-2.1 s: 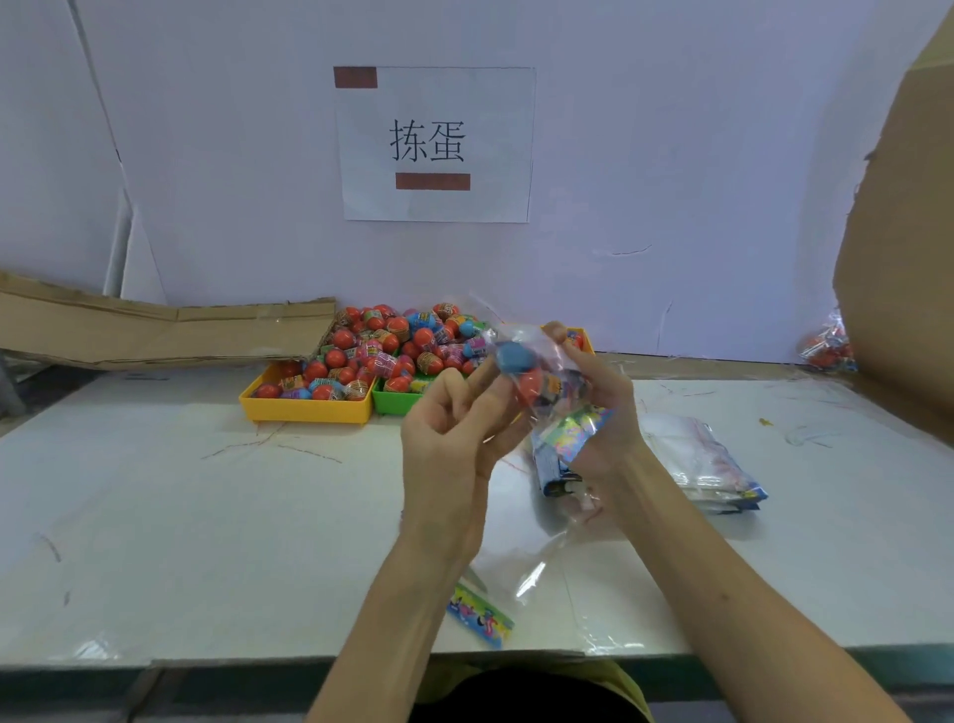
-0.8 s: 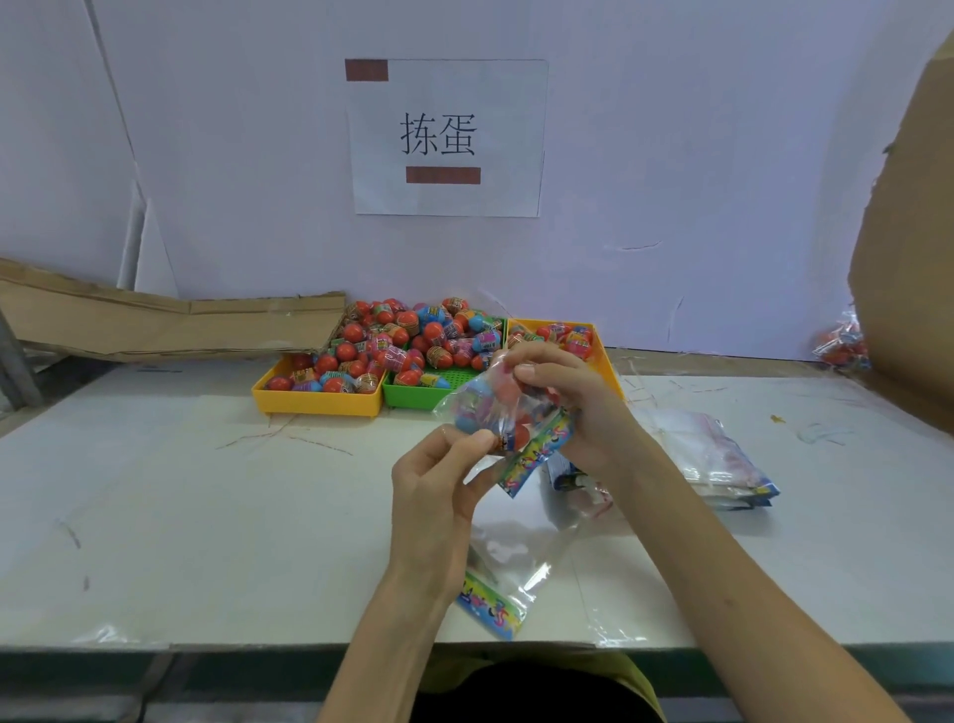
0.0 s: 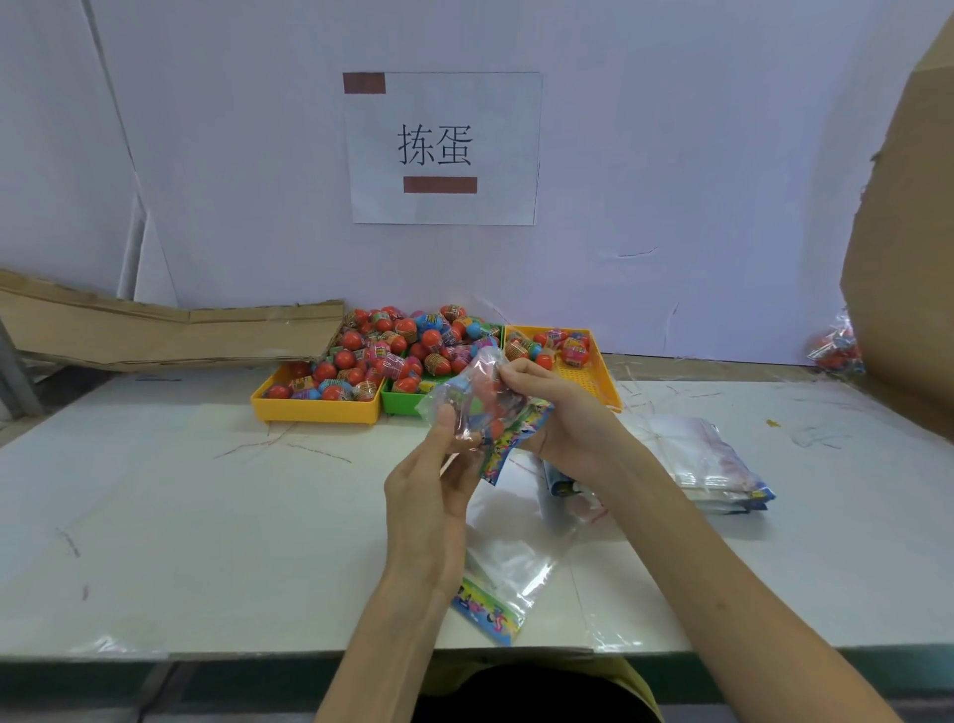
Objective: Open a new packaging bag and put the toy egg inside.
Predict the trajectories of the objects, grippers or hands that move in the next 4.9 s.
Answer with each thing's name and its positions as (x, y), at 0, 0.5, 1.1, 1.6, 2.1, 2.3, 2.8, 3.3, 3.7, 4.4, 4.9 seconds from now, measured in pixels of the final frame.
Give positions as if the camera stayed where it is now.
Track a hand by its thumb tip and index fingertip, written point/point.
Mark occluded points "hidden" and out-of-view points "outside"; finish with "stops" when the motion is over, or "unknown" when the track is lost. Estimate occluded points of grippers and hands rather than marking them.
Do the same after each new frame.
clear bag filled with toy eggs: (486, 410) (493, 408) (469, 412) (485, 409) (482, 435) (482, 441) (488, 436) (490, 440) (488, 441) (495, 456) (489, 457)
left hand: (453, 406)/(477, 408) (495, 424)/(493, 463) (480, 418)/(444, 379) (492, 430)/(456, 383) (440, 414)/(436, 409) (435, 413)/(438, 409) (446, 419)/(443, 412) (436, 421)/(439, 417) (430, 423)/(433, 425) (455, 431)/(446, 421) (449, 431)/(438, 425)
right hand: (494, 371)/(499, 382) (496, 367)/(478, 370) (475, 391)/(470, 400) (505, 370)/(482, 371) (480, 388)/(501, 392) (484, 388)/(498, 392) (499, 372)/(505, 390) (500, 365)/(513, 393) (471, 407)/(469, 396) (497, 408)/(488, 414) (472, 407)/(477, 417)

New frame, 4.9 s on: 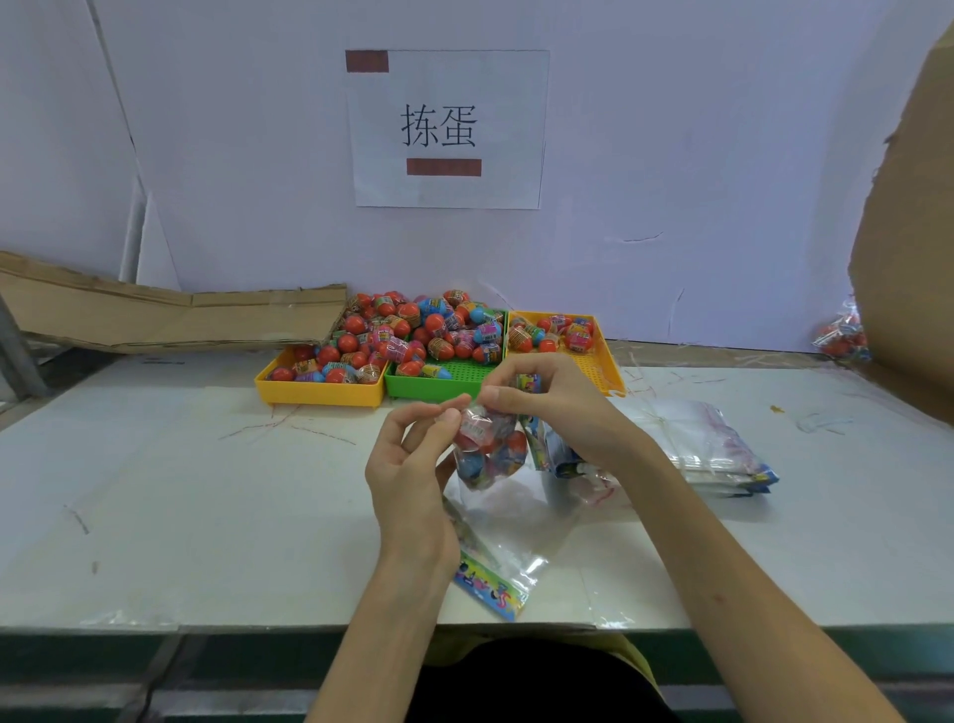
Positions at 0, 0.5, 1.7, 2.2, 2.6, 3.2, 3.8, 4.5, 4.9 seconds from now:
clear bag filled with toy eggs: (493, 438) (496, 427) (485, 384) (485, 384) (458, 393) (475, 422) (497, 421) (494, 435) (516, 459)
left hand: (454, 412)/(443, 406) (448, 411)/(440, 408) (473, 424)/(467, 414) (473, 431)/(478, 423) (468, 437)/(459, 415) (422, 397)/(442, 427) (444, 411)/(466, 422) (461, 418)/(466, 416) (487, 427)/(484, 422)
right hand: (477, 389)/(481, 399) (470, 392)/(475, 393) (495, 355)/(491, 352) (503, 343)/(494, 357) (487, 375)/(489, 360) (493, 374)/(496, 373) (511, 365)/(511, 365) (496, 388)/(489, 379) (513, 401)/(492, 392)

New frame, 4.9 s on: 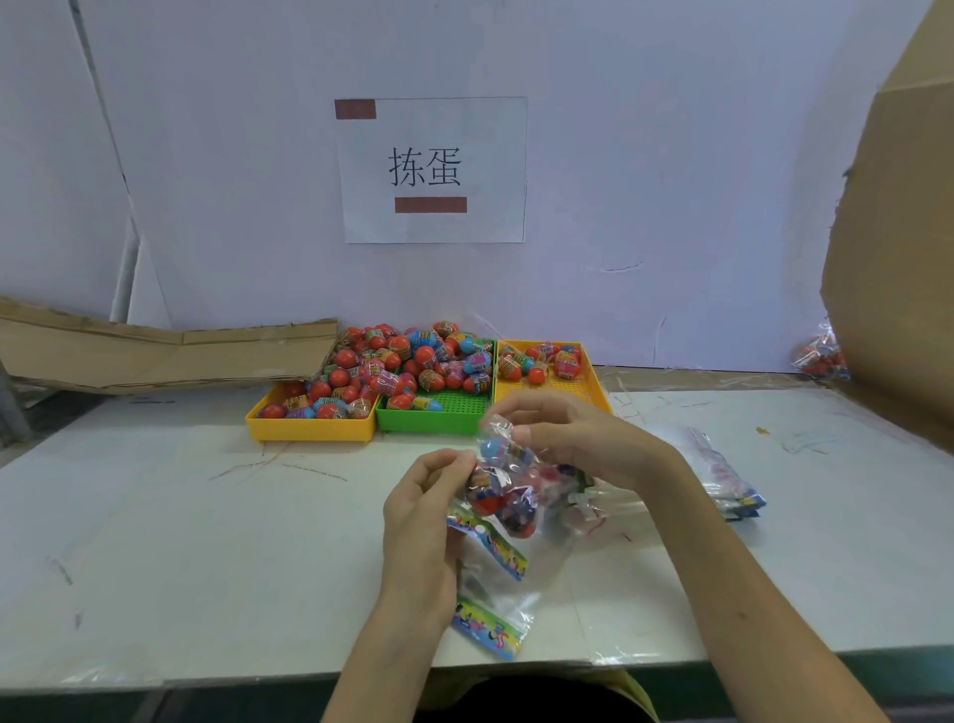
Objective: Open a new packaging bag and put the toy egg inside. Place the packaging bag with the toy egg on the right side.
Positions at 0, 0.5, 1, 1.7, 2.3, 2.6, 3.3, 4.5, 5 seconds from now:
clear bag filled with toy eggs: (507, 492) (530, 348) hidden hidden hidden hidden hidden hidden hidden
clear bag with colorful header: (501, 593) (501, 593) (501, 593) (498, 550) (446, 466) (448, 466) (434, 425) (475, 383) (460, 382)
left hand: (477, 460)/(474, 455) (419, 454)/(443, 458) (425, 459)/(446, 462) (429, 462)/(459, 472) (428, 476)/(415, 461) (423, 454)/(405, 524) (398, 442)/(405, 449) (489, 398)/(476, 430) (469, 399)/(455, 431)
right hand: (502, 434)/(481, 425) (571, 331)/(569, 335) (704, 309)/(699, 318) (491, 500)/(467, 485) (476, 426)/(477, 417) (482, 425)/(486, 432) (488, 389)/(490, 400) (528, 385)/(519, 375) (532, 360)/(529, 342)

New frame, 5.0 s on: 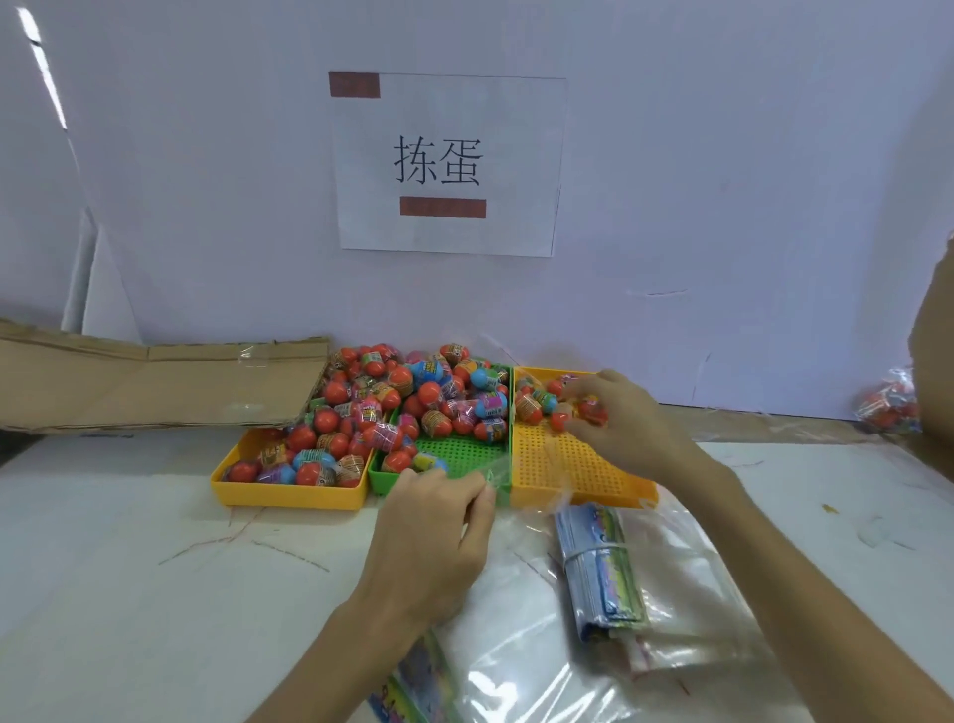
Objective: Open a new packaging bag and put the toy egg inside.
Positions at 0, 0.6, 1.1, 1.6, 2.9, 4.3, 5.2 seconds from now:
clear bag with colorful header: (480, 492) (484, 489) (465, 488) (470, 490) (456, 538) (483, 485) (473, 492)
red toy egg with brown wrapper: (560, 420) (560, 420) (534, 428) (521, 452) (483, 530) (496, 497) (446, 532)
left hand: (485, 485)/(466, 529) (487, 501)/(458, 539) (467, 485)/(441, 530) (468, 479)/(449, 529) (441, 455)/(438, 480) (494, 491)/(490, 470) (469, 508)/(472, 494)
right hand: (561, 416)/(557, 389) (555, 425)/(557, 416) (528, 436)/(530, 417) (520, 461)/(529, 441) (495, 498)/(487, 504) (498, 465)/(505, 465) (490, 477)/(497, 476)

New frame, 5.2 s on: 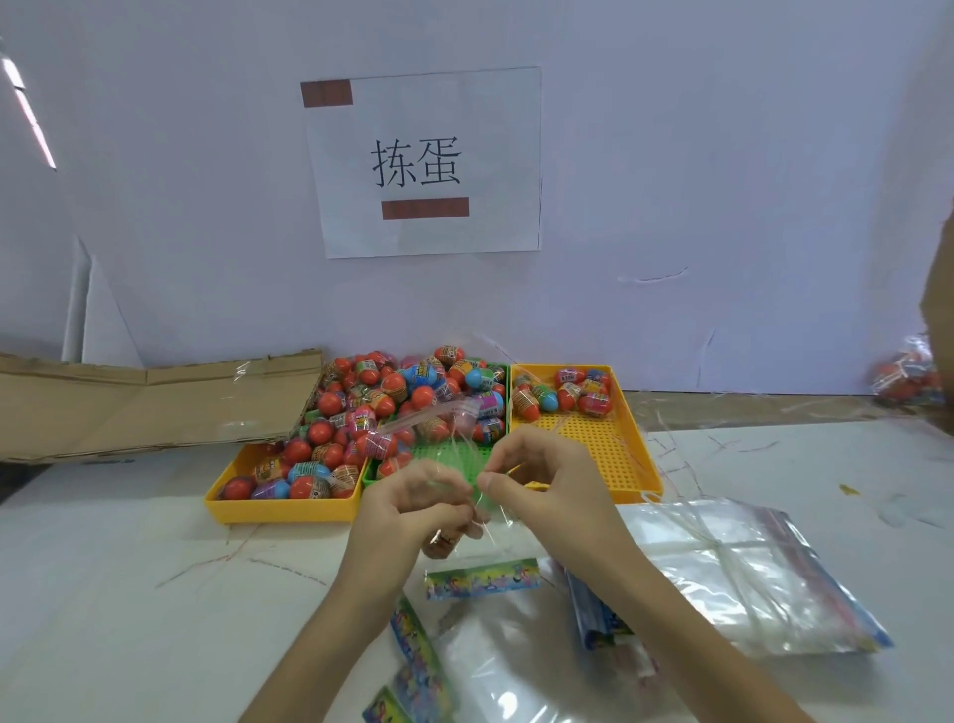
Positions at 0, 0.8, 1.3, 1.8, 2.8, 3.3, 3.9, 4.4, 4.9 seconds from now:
clear bag with colorful header: (462, 495) (446, 490) (441, 484) (479, 500) (481, 500) (493, 518) (495, 517) (493, 511) (482, 503)
red toy egg with brown wrapper: (441, 538) (434, 510) (439, 513) (449, 521) (472, 540) (482, 553) (484, 555) (480, 551) (471, 544)
red toy egg with green-brown wrapper: (525, 402) (525, 402) (524, 395) (562, 391) (480, 494) (500, 511) (504, 520) (500, 517) (493, 512)
blue toy egg: (547, 400) (547, 400) (548, 393) (588, 384) (580, 378) (517, 430) (512, 480) (507, 474) (497, 469)
red toy egg with pink wrapper: (595, 404) (595, 404) (595, 404) (595, 404) (595, 404) (595, 404) (595, 404) (595, 404) (575, 385)
left hand: (463, 512)/(465, 497) (443, 470)/(448, 463) (453, 470)/(444, 454) (488, 496)/(480, 469) (489, 497)/(486, 468) (508, 512)/(503, 473) (508, 516)/(501, 472) (496, 509)/(491, 470) (494, 502)/(481, 461)
right hand: (481, 478)/(486, 476) (531, 415)/(540, 373) (510, 401)/(515, 394) (551, 398)/(569, 370) (578, 384)/(579, 359) (516, 431)/(527, 413) (525, 421)/(510, 432) (569, 402)/(577, 365) (561, 392)/(559, 375)

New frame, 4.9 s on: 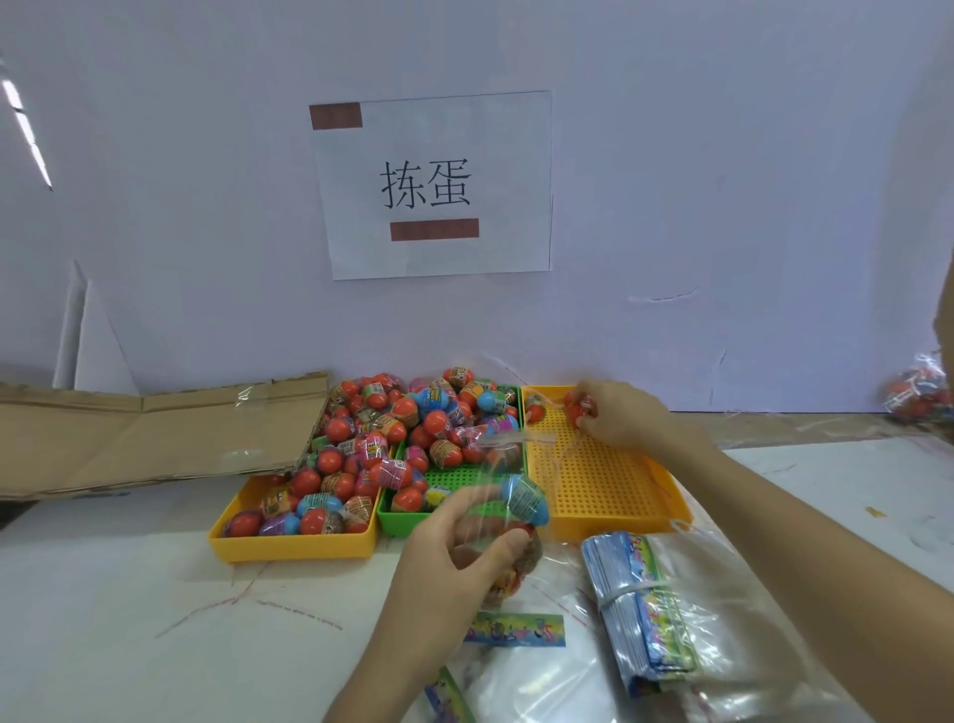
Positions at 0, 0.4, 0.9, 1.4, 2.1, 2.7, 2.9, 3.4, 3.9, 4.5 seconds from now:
clear bag with colorful header: (510, 538) (500, 532) (515, 552) (527, 576) (527, 562) (493, 538) (495, 545) (496, 553) (525, 525) (531, 553)
red toy egg with brown wrapper: (501, 583) (499, 574) (508, 594) (517, 606) (508, 598) (477, 580) (479, 585) (485, 587) (504, 553) (497, 571)
red toy egg with green-brown wrapper: (522, 547) (517, 543) (535, 564) (546, 581) (544, 578) (519, 572) (529, 586) (534, 596) (548, 557) (544, 566)
blue toy egg: (525, 501) (513, 489) (523, 516) (535, 530) (538, 536) (501, 529) (507, 533) (513, 535) (545, 490) (555, 511)
red toy egg with pink wrapper: (589, 407) (596, 395) (569, 561) (570, 566) (571, 574) (556, 575) (557, 575) (557, 576) (558, 577) (559, 594)
red toy egg with orange wrapper: (575, 408) (578, 400) (554, 413) (518, 478) (515, 507) (470, 508) (470, 509) (479, 522) (508, 507) (516, 535)
left hand: (523, 536)/(507, 492) (513, 527)/(499, 483) (531, 532)/(510, 495) (539, 555)/(522, 503) (540, 540)/(533, 489) (501, 516)/(501, 496) (502, 517)/(488, 514) (508, 533)/(497, 505) (527, 563)/(525, 509) (538, 596)/(554, 534)
right hand: (575, 414)/(571, 396) (572, 398)/(576, 393) (560, 417)/(545, 409) (523, 469)/(504, 456) (524, 484)/(485, 486) (524, 489)/(529, 412) (493, 529)/(495, 482) (499, 558)/(502, 487) (509, 514)/(522, 458) (525, 510)/(506, 455)

